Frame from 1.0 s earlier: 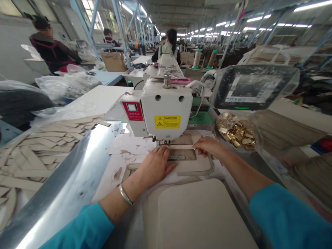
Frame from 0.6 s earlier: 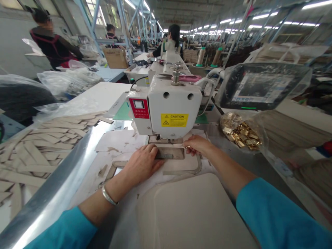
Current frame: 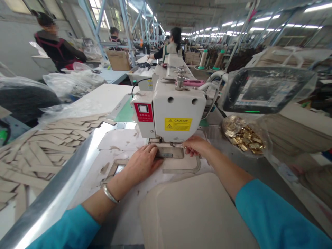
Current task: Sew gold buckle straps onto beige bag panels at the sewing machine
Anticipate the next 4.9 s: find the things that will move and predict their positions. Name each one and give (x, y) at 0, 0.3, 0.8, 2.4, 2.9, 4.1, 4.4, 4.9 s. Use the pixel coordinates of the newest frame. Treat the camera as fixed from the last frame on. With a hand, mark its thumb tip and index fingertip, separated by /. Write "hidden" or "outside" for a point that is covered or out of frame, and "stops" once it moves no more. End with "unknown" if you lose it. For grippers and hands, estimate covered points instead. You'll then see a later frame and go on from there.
beige rounded bag panel: (178, 154) (187, 154) (198, 155) hidden hidden hidden hidden hidden
beige rounded bag panel: (191, 214) (191, 214) (191, 214) outside outside (205, 166) (203, 156) (199, 156)
narrow beige strap: (169, 145) (180, 145) (190, 146) hidden hidden hidden hidden hidden
gold metal buckle: (184, 146) (194, 146) (207, 147) hidden hidden hidden hidden hidden
left hand: (161, 160)/(158, 153) (171, 160)/(170, 155) (211, 201)/(202, 182) (226, 213)/(223, 221) (202, 210)/(220, 214) (193, 185)/(200, 185) (178, 185)/(190, 181) (175, 185)/(186, 179)
right hand: (183, 146)/(183, 147) (192, 146)/(194, 147) (206, 147)/(207, 147) outside/(302, 211) (246, 231)/(250, 198) unknown

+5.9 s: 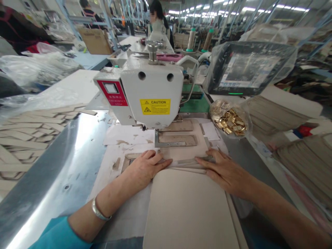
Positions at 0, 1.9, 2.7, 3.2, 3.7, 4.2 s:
gold metal buckle: hidden (224, 133) (212, 145) (188, 139) (193, 138) (190, 133)
left hand: (160, 169)/(171, 161) (24, 141)/(39, 143) unknown
right hand: (207, 168)/(196, 158) (223, 130)/(218, 132) (211, 141)/(210, 141) (188, 142)/(184, 142) (194, 145)/(188, 143) (187, 135)/(190, 139)

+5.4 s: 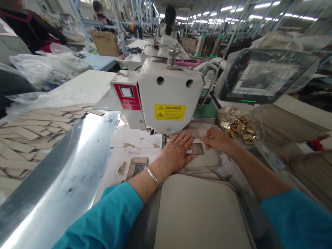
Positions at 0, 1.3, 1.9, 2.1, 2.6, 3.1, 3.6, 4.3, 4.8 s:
beige rounded bag panel: (195, 148) (195, 148) (195, 148) (195, 148) (195, 148) (194, 149) (178, 149) (167, 146) (185, 146)
narrow beige strap: (191, 140) (193, 140) (193, 140) (186, 140) (185, 141) (186, 141) (170, 140) (161, 137) (179, 137)
gold metal buckle: (204, 140) (204, 141) (203, 141) (203, 140) (202, 140) (202, 141) (186, 140) (177, 137) (195, 137)
right hand: (200, 140)/(204, 140) (196, 139)/(205, 138) (198, 142)/(204, 141) (199, 141)/(205, 141) (200, 140)/(204, 141) (201, 140)/(203, 142) (185, 141)/(188, 143) (174, 138)/(177, 139) (193, 138)/(195, 139)

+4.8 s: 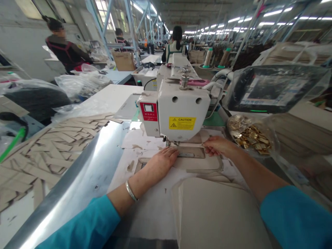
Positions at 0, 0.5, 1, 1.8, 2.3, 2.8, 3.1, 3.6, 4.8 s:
beige rounded bag panel: (195, 153) (201, 151) (204, 153) hidden hidden hidden hidden hidden hidden
beige rounded bag panel: (222, 216) (222, 216) (237, 226) (241, 235) (226, 231) (241, 186) (247, 168) (245, 161) (201, 156)
narrow beige strap: (189, 145) (193, 144) (196, 146) hidden hidden hidden hidden hidden hidden
gold metal buckle: (204, 145) (211, 145) (217, 147) hidden hidden hidden hidden hidden hidden
left hand: (174, 159)/(179, 153) (208, 181)/(202, 170) (218, 207)/(215, 189) (216, 199)/(215, 203) (205, 187)/(206, 188) outside/(213, 226) (207, 199)/(209, 183) (207, 205)/(211, 187) (208, 205)/(190, 175)
right hand: (203, 145)/(204, 146) (209, 146)/(212, 147) (215, 148)/(217, 148) unknown

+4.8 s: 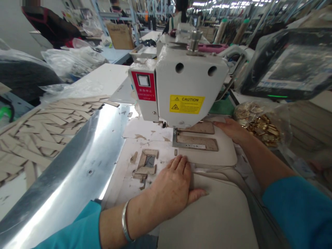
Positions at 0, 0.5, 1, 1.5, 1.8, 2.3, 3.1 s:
left hand: (208, 196)/(190, 164) (205, 192)/(187, 163) (202, 186)/(191, 166) (200, 184)/(190, 169) stops
right hand: (213, 123)/(210, 124) (223, 120)/(224, 113) (234, 177)/(223, 164) (235, 172)/(224, 163) (238, 169)/(227, 166) (219, 140)/(220, 129) (246, 160)/(238, 154)

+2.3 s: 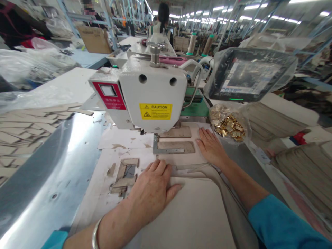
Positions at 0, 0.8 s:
right hand: (198, 140)/(198, 130) (220, 156)/(213, 152)

